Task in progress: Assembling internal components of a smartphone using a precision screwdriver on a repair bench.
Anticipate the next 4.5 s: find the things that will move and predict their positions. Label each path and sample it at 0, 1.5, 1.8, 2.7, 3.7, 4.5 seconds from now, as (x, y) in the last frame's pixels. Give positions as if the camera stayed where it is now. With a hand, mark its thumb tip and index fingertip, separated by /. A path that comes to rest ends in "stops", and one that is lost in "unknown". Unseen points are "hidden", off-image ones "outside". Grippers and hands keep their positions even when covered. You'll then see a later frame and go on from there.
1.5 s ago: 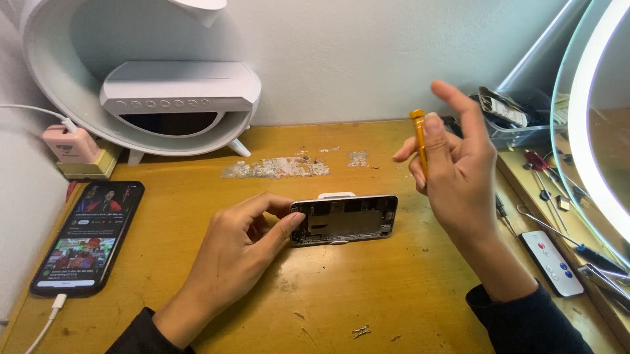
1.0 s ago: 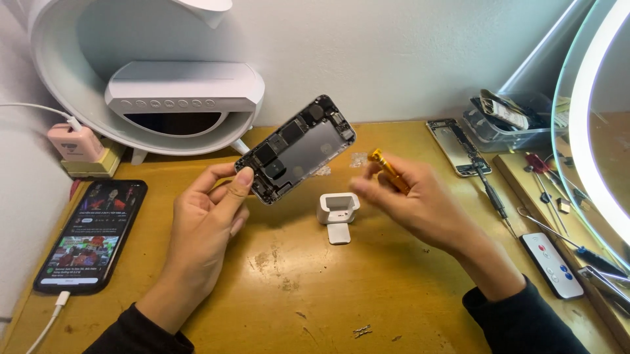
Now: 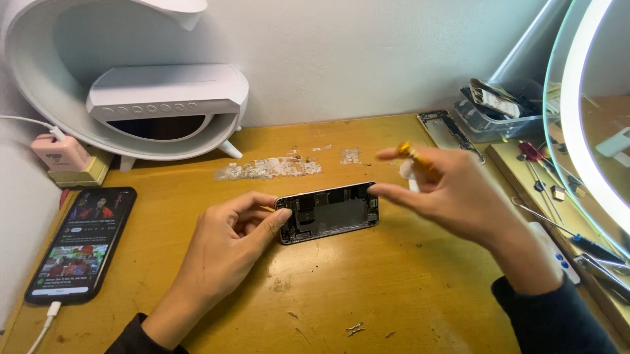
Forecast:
open smartphone chassis with logic board: (328, 213) (361, 224) stops
gold precision screwdriver: (421, 165) (405, 177) (360, 191) (348, 205) (339, 221) (339, 214)
left hand: (287, 216)/(285, 212) (327, 243)/(318, 206) (315, 241)/(322, 212) (309, 243)/(323, 226) stops
right hand: (380, 197)/(378, 166) (389, 158)/(383, 171) (341, 204)/(361, 158) (330, 215)/(348, 164) (319, 230)/(328, 197) (327, 223)/(326, 190)

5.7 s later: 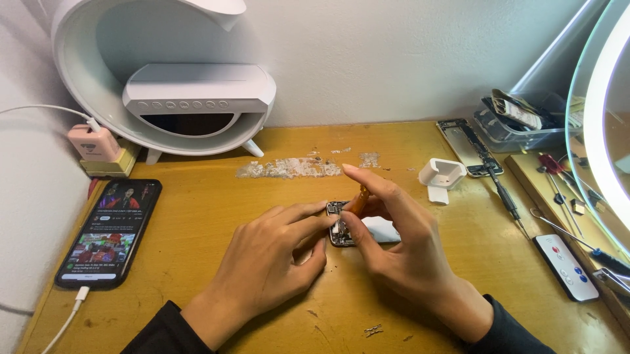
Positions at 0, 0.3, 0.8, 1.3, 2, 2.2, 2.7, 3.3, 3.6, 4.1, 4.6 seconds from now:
gold precision screwdriver: (357, 205) (357, 206) (361, 203) (371, 200) (335, 260) (346, 252) (366, 200) (361, 205) (360, 206) (359, 207) (356, 210)
left hand: (321, 245)/(337, 221) (322, 247)/(333, 222) (329, 253)/(334, 225) (326, 238)/(320, 240) (318, 230)/(307, 230) (322, 229)/(306, 232) (321, 230)/(316, 229) (330, 248)/(333, 227) (330, 248)/(335, 228) (330, 245)/(332, 228) (331, 243)/(331, 229)
right hand: (345, 214)/(349, 168) (341, 215)/(345, 174) (343, 213)/(358, 163) (352, 208)/(376, 147) (318, 261)/(310, 218) (330, 252)/(321, 211) (351, 209)/(362, 163) (349, 215)/(361, 175) (347, 217)/(359, 177) stops

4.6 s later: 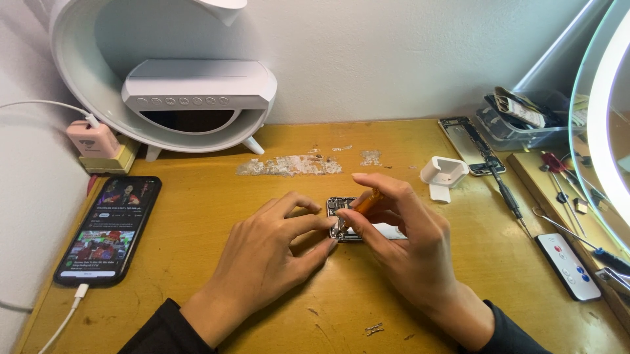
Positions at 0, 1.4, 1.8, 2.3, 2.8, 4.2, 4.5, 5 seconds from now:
gold precision screwdriver: (358, 208) (345, 209) (346, 209) (351, 205) (354, 206) (358, 204) (351, 204) (354, 201)
left hand: (333, 242)/(333, 228) (337, 242)/(332, 230) (336, 241)/(332, 229) (332, 242)/(334, 228) (335, 240)/(333, 227) (324, 230)/(315, 230) (324, 230)/(316, 229) (306, 225)/(321, 224)
right hand: (344, 216)/(358, 178) (340, 214)/(333, 181) (338, 216)/(329, 180) (343, 217)/(347, 159) (341, 213)/(355, 167) (335, 211)/(352, 170) (339, 214)/(336, 172) (348, 211)/(346, 164)

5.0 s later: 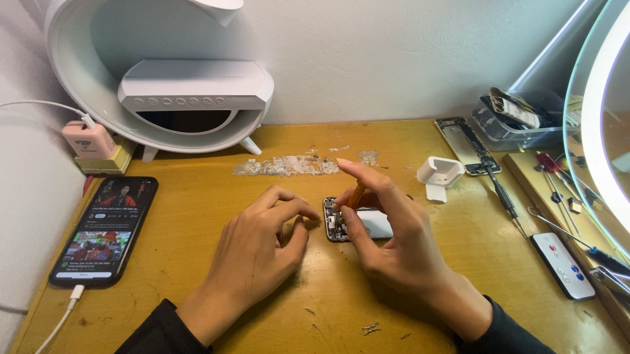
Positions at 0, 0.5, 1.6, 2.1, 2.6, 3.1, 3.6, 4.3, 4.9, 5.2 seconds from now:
left hand: (304, 226)/(318, 224) (306, 233)/(311, 233) (316, 229)/(306, 227) (320, 234)/(321, 208) (325, 244)/(330, 226) (321, 230)/(314, 230) (317, 227)/(309, 226) (308, 211)/(305, 214) (304, 220)/(305, 213) (310, 224)/(308, 213)
right hand: (346, 211)/(343, 164) (348, 209)/(343, 165) (339, 205)/(340, 167) (348, 208)/(344, 163) (343, 205)/(357, 162) (345, 204)/(365, 158) (337, 211)/(351, 167) (329, 214)/(331, 177) (335, 210)/(331, 174) (334, 207)/(334, 175)

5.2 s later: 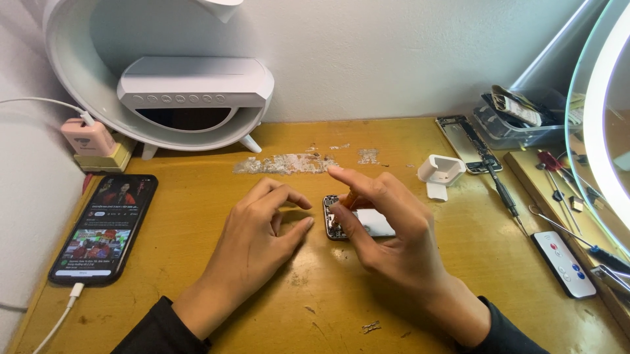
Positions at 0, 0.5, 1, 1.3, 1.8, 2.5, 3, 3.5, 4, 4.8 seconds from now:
left hand: (310, 223)/(308, 212) (308, 223)/(318, 214) (324, 241)/(327, 223) (318, 229)/(315, 229) (311, 228)/(304, 228) (309, 224)/(307, 222) (302, 217)/(304, 210) (310, 221)/(308, 216) (322, 241)/(328, 225) (321, 241)/(329, 223)
right hand: (335, 206)/(334, 173) (335, 213)/(341, 161) (340, 213)/(359, 158) (345, 205)/(362, 154) (344, 205)/(354, 160) (333, 208)/(338, 171) (332, 207)/(333, 168) (330, 210)/(330, 171) (334, 212)/(335, 163) (342, 207)/(353, 157)

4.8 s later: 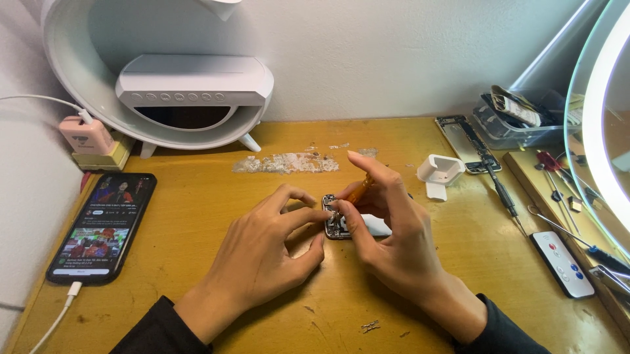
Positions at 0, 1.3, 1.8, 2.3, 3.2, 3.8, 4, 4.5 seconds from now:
gold precision screwdriver: (354, 197) (355, 197) (355, 198) (356, 197) (367, 185) (365, 183) stops
left hand: (321, 240)/(329, 222) (320, 240)/(330, 222) (321, 240)/(329, 223) (326, 237)/(324, 230) (310, 229)/(308, 227) (318, 225)/(310, 217) (329, 232)/(318, 201) (331, 235)/(322, 203)
right hand: (343, 206)/(354, 156) (341, 207)/(354, 160) (341, 208)/(354, 161) (342, 210)/(359, 160) (347, 195)/(375, 149) (348, 194)/(367, 153) (349, 192)/(363, 158) (350, 190)/(362, 159)

